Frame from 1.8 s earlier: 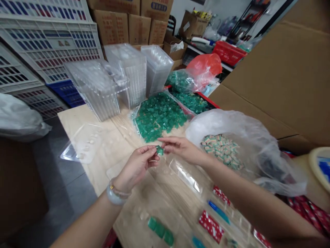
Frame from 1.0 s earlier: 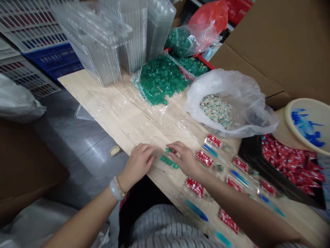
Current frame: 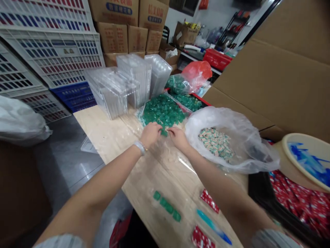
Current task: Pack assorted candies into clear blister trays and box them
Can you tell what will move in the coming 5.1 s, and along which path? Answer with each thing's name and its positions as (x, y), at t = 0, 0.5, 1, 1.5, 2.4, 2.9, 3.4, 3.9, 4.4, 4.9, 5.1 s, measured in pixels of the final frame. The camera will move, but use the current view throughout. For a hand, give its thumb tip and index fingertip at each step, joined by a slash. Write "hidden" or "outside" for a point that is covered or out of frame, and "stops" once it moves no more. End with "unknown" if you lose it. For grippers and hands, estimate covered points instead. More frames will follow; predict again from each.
green wrapped square candy: hidden (169, 128) (159, 186) (152, 187) (155, 197) (155, 195) (154, 193) stops
green wrapped square candy: hidden (157, 121) (150, 147) (140, 191) (144, 200) (149, 197) (143, 191) (132, 172) (131, 171) (130, 174) hidden
left hand: (160, 133)/(162, 132) (160, 124)/(160, 120) (146, 171)/(145, 168) (141, 189)/(141, 190) (146, 197)/(146, 199) (146, 197)/(146, 199) (142, 196)/(144, 193) (128, 178)/(129, 170) (129, 176)/(130, 176) (125, 183)/(126, 185) (125, 180)/(126, 182)
right hand: (170, 132)/(166, 131) (168, 129)/(167, 126) (158, 186)/(157, 183) (153, 193)/(149, 187) (157, 197)/(151, 193) (153, 197)/(150, 195) (147, 195)/(143, 187) (136, 173)/(129, 171) (135, 172)/(129, 169) (133, 177)/(129, 172) (131, 177)/(131, 174)

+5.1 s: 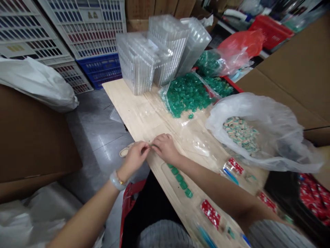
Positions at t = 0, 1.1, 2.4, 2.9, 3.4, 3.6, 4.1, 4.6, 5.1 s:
green wrapped square candy: hidden hidden hidden (178, 127) hidden hidden hidden hidden (168, 129)
green wrapped square candy: hidden hidden hidden (170, 117) (164, 128) (166, 126) (168, 131) (169, 128) (161, 133)
left hand: (148, 149)/(149, 151) (153, 141)/(154, 141) (201, 94)/(203, 93) (172, 116)/(174, 113) (166, 124)/(167, 123) (169, 122)/(169, 125) (167, 126)/(172, 127) (168, 125)/(166, 128) (157, 131)/(160, 132)
right hand: (152, 148)/(152, 146) (168, 151)/(166, 149) (203, 104)/(199, 105) (180, 126)/(178, 122) (169, 129)/(166, 128) (170, 125)/(168, 121) (170, 127)/(168, 128) (173, 124)/(172, 125) (162, 133)/(162, 131)

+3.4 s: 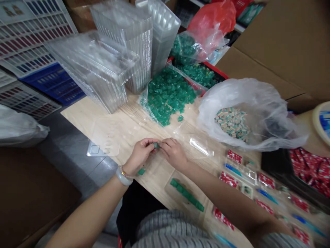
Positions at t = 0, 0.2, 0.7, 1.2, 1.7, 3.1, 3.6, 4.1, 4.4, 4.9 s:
green wrapped square candy: (156, 145) (158, 145) (161, 151) (162, 148) (155, 151) (156, 149) stops
green wrapped square candy: hidden hidden hidden hidden hidden hidden hidden (183, 93) (182, 103) (172, 113)
green wrapped square candy: hidden hidden hidden hidden hidden hidden hidden (179, 93) (173, 100) (163, 113)
left hand: (157, 145)/(158, 142) (160, 144)/(161, 146) (159, 151)/(165, 149) (160, 151)/(159, 155) (149, 158)/(153, 155) (219, 59)/(215, 55) (179, 95)/(179, 92) (184, 94)/(183, 90) (176, 101)/(175, 97) (168, 115)/(166, 112)
right hand: (162, 148)/(158, 146) (162, 148)/(158, 142) (162, 152)/(161, 151) (165, 149)/(165, 148) (155, 154)/(155, 150) (234, 61)/(231, 56) (182, 96)/(179, 94) (184, 99)/(181, 92) (181, 108)/(179, 100) (168, 117)/(168, 114)

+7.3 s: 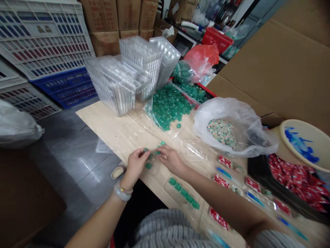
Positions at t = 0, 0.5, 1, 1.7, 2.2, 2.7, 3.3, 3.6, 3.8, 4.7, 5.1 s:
green wrapped square candy: (158, 152) (158, 152) (160, 151) (163, 150) (170, 160) (194, 152) (162, 162) (156, 158) (155, 157) (158, 153) (160, 151)
green wrapped square candy: (145, 150) (146, 149) (151, 150) (158, 150) (162, 158) (129, 144) (155, 153) (144, 150) (146, 153) (158, 155) (164, 156)
green wrapped square candy: hidden hidden hidden hidden hidden hidden hidden hidden hidden (189, 152) (179, 150)
right hand: (158, 155)/(154, 152) (158, 154)/(156, 153) (156, 163)/(153, 163) (164, 155)/(161, 152) (174, 157)/(174, 161) (197, 151)/(195, 155) (165, 164)/(161, 158) (158, 159)/(158, 157) (155, 160)/(158, 158) (189, 154)/(185, 152) (182, 153)/(179, 148)

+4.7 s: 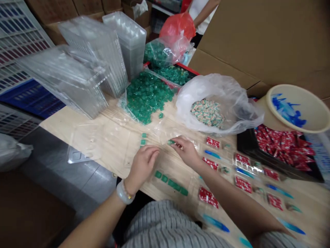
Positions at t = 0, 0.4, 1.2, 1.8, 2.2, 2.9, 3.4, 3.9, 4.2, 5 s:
green wrapped square candy: (171, 143) (162, 142) hidden hidden (158, 144) stops
green wrapped square candy: hidden hidden hidden hidden hidden hidden (178, 137) (165, 146) stops
green wrapped square candy: hidden hidden hidden hidden hidden (158, 95) (159, 135) (159, 145) (158, 146) hidden
left hand: (160, 153)/(163, 153) (163, 157)/(164, 157) (159, 139)/(164, 136) (156, 87)/(158, 88) (149, 92)/(153, 93) (160, 97)/(162, 96) (161, 135)/(161, 134) (158, 146)/(164, 145) stops
right hand: (168, 146)/(166, 144) (164, 145)/(162, 140) (211, 103)/(205, 107) (166, 93)/(164, 95) (164, 102)/(164, 100) (177, 82)/(173, 84) (179, 138)/(179, 136) (167, 149)/(164, 147) (166, 152)/(164, 149) (166, 153)/(164, 144)

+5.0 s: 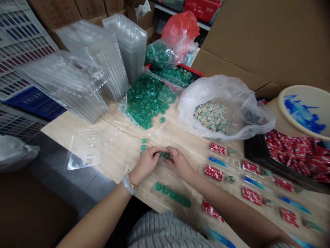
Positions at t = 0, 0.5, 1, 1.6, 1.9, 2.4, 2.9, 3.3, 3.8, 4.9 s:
green wrapped square candy: hidden hidden (160, 118) (175, 153) (170, 156) stops
green wrapped square candy: hidden hidden hidden hidden (164, 118) (159, 118) (161, 116) (161, 107) (152, 118) (156, 106)
left hand: (159, 153)/(165, 152) (165, 165)/(173, 162) (163, 120)/(159, 124) (166, 118)/(167, 117) (165, 118)/(165, 119) (159, 121)/(161, 117) (159, 113)/(159, 114) (163, 108)/(162, 105) (153, 116)/(155, 113) (157, 105)/(159, 105)
right hand: (167, 159)/(165, 150) (171, 143)/(170, 143) (171, 102)/(167, 101) (177, 151)/(175, 151) (171, 160)/(171, 158) (167, 145)/(166, 146) (167, 120)/(167, 120) (161, 108)/(162, 114) (163, 106)/(164, 108) unknown

